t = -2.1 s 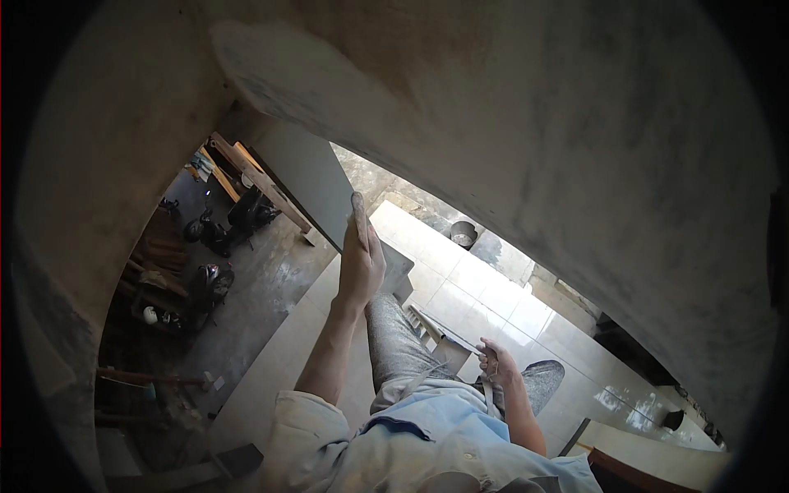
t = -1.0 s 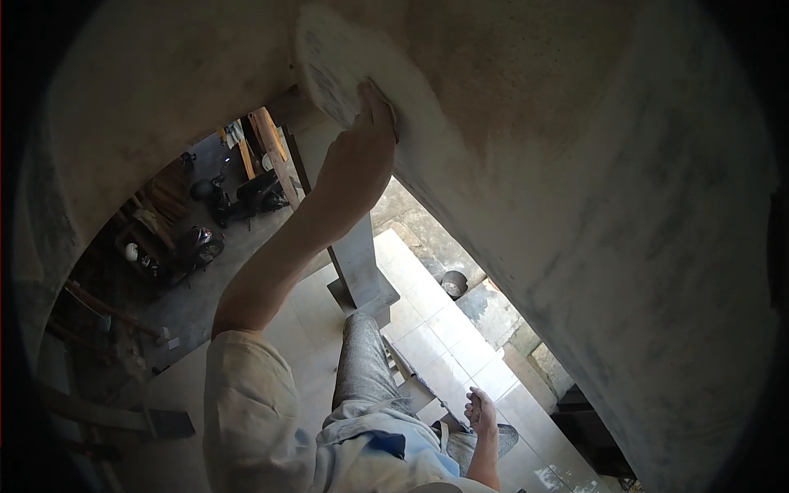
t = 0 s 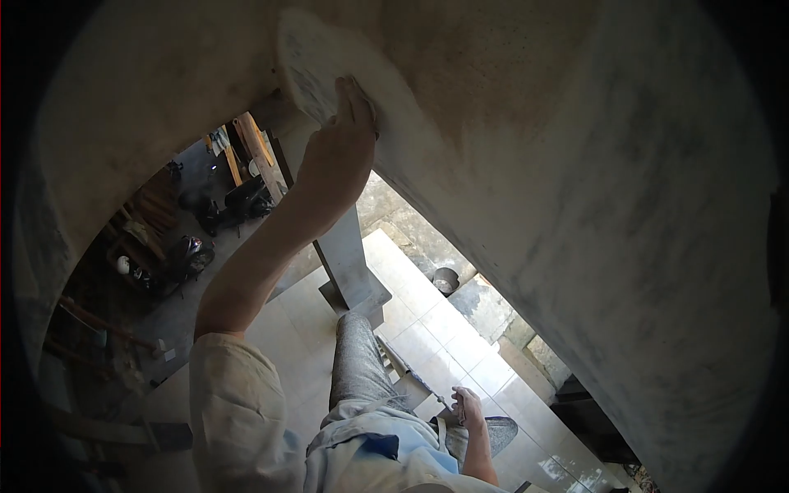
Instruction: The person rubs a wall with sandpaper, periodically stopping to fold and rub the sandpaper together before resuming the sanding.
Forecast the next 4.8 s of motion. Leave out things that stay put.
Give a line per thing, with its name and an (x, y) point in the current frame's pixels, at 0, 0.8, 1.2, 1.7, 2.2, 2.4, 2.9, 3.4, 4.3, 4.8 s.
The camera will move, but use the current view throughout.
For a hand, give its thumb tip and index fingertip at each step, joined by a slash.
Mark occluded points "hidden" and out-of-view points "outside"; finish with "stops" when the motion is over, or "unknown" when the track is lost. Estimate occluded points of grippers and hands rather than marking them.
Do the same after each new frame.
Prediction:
folded brown sandpaper: (367, 108) (361, 95) (383, 118) (365, 99) (389, 137) (382, 121) (363, 99) (379, 121) (390, 120) (366, 83)
left hand: (354, 121)/(346, 77) (349, 124)/(341, 78) (362, 145)/(357, 96) (351, 127)/(339, 80) (374, 156)/(365, 110) (372, 142)/(357, 97) (352, 133)/(340, 85) (365, 148)/(354, 96) (366, 139)/(365, 89) (350, 113)/(341, 64)

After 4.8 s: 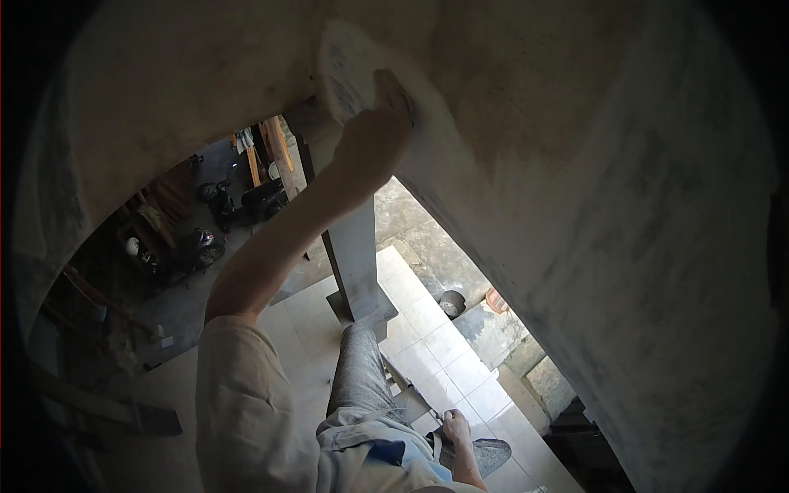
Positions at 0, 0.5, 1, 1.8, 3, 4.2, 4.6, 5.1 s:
folded brown sandpaper: (404, 101) (442, 184) (376, 186) (414, 136) (362, 64) (345, 11) (352, 4) (379, 13)
left hand: (387, 128)/(383, 80) (421, 196)/(425, 143) (388, 208)/(385, 169) (445, 142)/(418, 111) (374, 84)/(362, 56) (335, 20)/(333, 6) (343, 22)/outside (363, 43)/(360, 7)
right hand: (448, 416)/(448, 416) (448, 415)/(450, 416) (451, 416)/(452, 417) (451, 415)/(451, 416) (451, 415)/(451, 416) (452, 411)/(451, 412) (449, 392)/(449, 393) (449, 388)/(449, 389)

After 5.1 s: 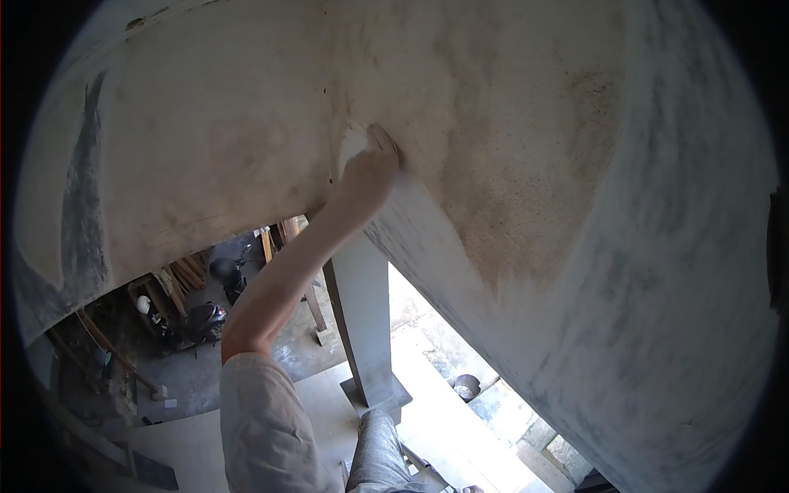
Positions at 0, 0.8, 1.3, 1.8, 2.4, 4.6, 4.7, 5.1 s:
folded brown sandpaper: (392, 145) (409, 166) (398, 157) (390, 190) (457, 423) hidden (476, 466) (467, 458)
left hand: (380, 175)/(375, 139) (391, 190)/(396, 144) (382, 175)/(375, 134) (383, 210)/(378, 170) (458, 427)/(462, 422) unknown
right hand: (464, 465)/(464, 466) (465, 466)/(465, 466) (466, 471)/(466, 470) (469, 486)/(468, 485) (479, 464)/(480, 463) unknown

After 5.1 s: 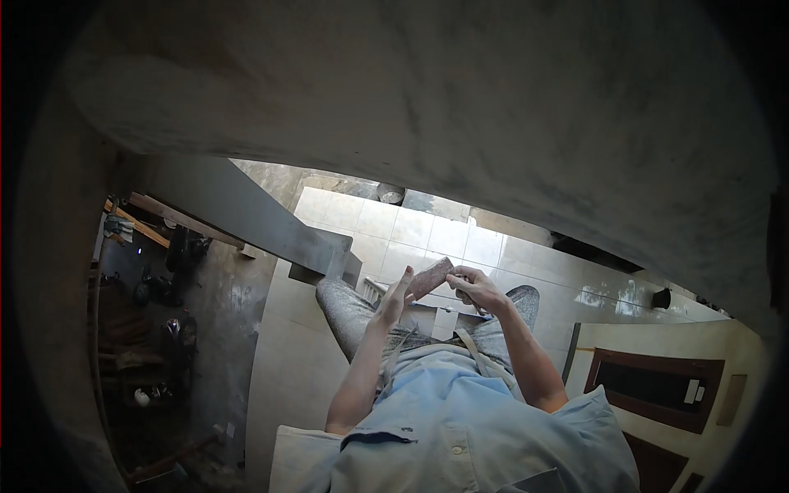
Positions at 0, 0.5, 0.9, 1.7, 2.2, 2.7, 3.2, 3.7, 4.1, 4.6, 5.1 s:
small folded brown sandpaper: hidden (457, 287) (444, 267) (431, 264) (431, 267) (436, 270) (436, 275) (437, 264) (442, 266) (437, 260) (437, 259)
left hand: (408, 267)/(422, 274) (431, 285)/(432, 272) (443, 301)/(446, 280) (425, 268)/(442, 267) (417, 273)/(438, 266) (442, 291)/(447, 277) (445, 297)/(449, 285) (437, 287)/(438, 274) (444, 281)/(443, 264) (440, 282)/(439, 264) (431, 288)/(437, 262)
right hand: (450, 278)/(450, 284) (453, 266)/(463, 260) (442, 272)/(438, 265) (435, 281)/(430, 265) (435, 285)/(434, 264) (443, 279)/(439, 266) (443, 284)/(438, 269) (446, 273)/(440, 262) (448, 275)/(442, 271) (442, 270)/(434, 270) (446, 266)/(439, 269)

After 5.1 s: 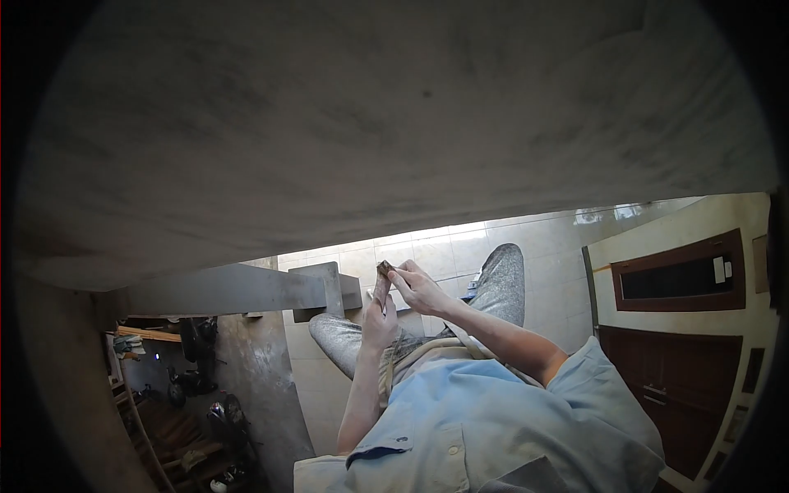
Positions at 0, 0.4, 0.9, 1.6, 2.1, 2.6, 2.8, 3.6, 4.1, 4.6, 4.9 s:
small folded brown sandpaper: (385, 269) (393, 264) (386, 275) (391, 271) (396, 262) (391, 261) hidden hidden hidden (386, 245) (405, 259)
left hand: (390, 298)/(386, 272) (397, 293)/(391, 271) (381, 285)/(391, 272) (394, 296)/(391, 274) (393, 289)/(389, 265) (370, 275)/(381, 259) (370, 273)/(383, 253) (367, 272)/(389, 253) (376, 278)/(388, 256) (384, 279)/(381, 259) (317, 308)/(299, 290)
right hand: (394, 272)/(393, 276) (399, 270)/(393, 273) (394, 282)/(389, 278) (398, 285)/(390, 277) (401, 272)/(397, 274) (394, 278)/(389, 257) (391, 281)/(386, 254) (390, 299)/(386, 263) (390, 302)/(386, 263) (387, 255)/(381, 240) (403, 256)/(398, 250)

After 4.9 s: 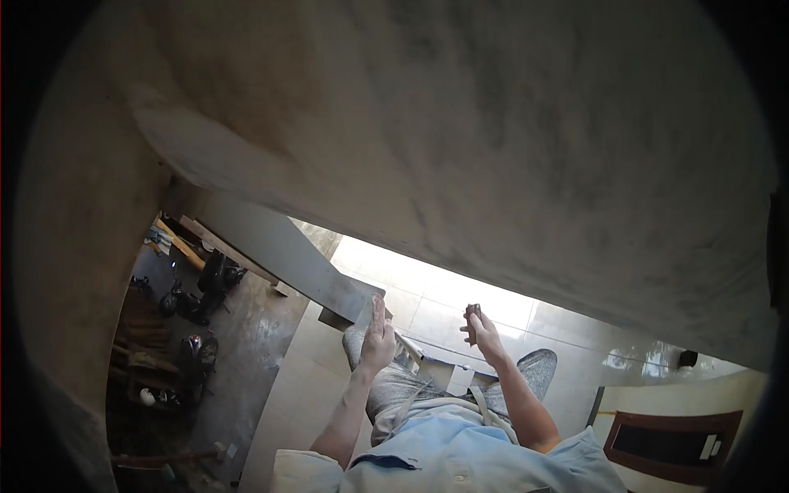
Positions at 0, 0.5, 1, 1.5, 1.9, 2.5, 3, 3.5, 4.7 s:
folded brown sandpaper: hidden hidden hidden hidden hidden hidden (151, 94) (180, 103) (164, 93)
small folded brown sandpaper: (472, 320) (473, 351) stops
left hand: (385, 320)/(377, 298) (161, 175)/(137, 150) (149, 119)/(138, 111) (148, 128)/(139, 113) (147, 128)/(133, 109) (150, 127)/(141, 114) (151, 121)/(138, 108) (167, 128)/(147, 104) (168, 123)/(145, 94)
right hand: (473, 317)/(469, 311) (467, 353)/(470, 352) (468, 354)/(470, 352) (465, 354)/(466, 355) (462, 354)/(463, 358) (460, 351)/(462, 353) stops

